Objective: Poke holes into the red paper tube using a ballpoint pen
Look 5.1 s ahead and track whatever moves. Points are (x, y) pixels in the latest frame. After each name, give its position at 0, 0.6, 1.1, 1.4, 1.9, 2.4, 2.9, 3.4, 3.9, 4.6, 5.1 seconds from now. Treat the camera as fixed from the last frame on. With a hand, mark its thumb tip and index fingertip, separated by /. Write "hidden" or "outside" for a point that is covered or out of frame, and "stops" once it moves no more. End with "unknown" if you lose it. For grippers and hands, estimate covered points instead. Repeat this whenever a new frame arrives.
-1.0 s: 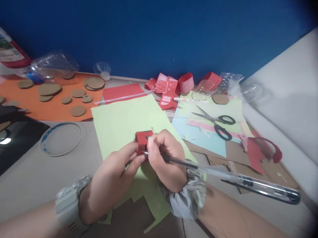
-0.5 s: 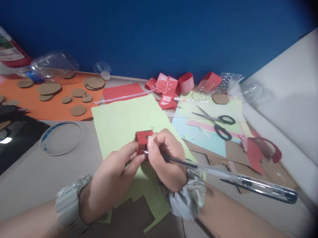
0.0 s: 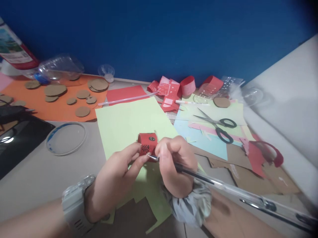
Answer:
clear ballpoint pen with black ink: (234, 191) (226, 188) (227, 187) (226, 187) (226, 187) (221, 183) (225, 191) (222, 192) (221, 185) (226, 188) (224, 185)
left hand: (145, 155)/(143, 163) (146, 156)/(142, 164) (145, 156)/(142, 164) (145, 156)/(140, 166) (145, 156)/(141, 165) (145, 156)/(141, 165) (146, 154)/(144, 162) (146, 155)/(146, 162) (147, 157)/(150, 163) stops
right hand: (158, 148)/(165, 161) (149, 145)/(157, 157) (149, 145)/(156, 157) (149, 144)/(156, 156) (149, 144)/(156, 156) (148, 143)/(156, 156) (158, 145)/(162, 159) (151, 151)/(159, 161) (149, 147)/(157, 158) (147, 149)/(156, 160) (146, 148)/(156, 159)

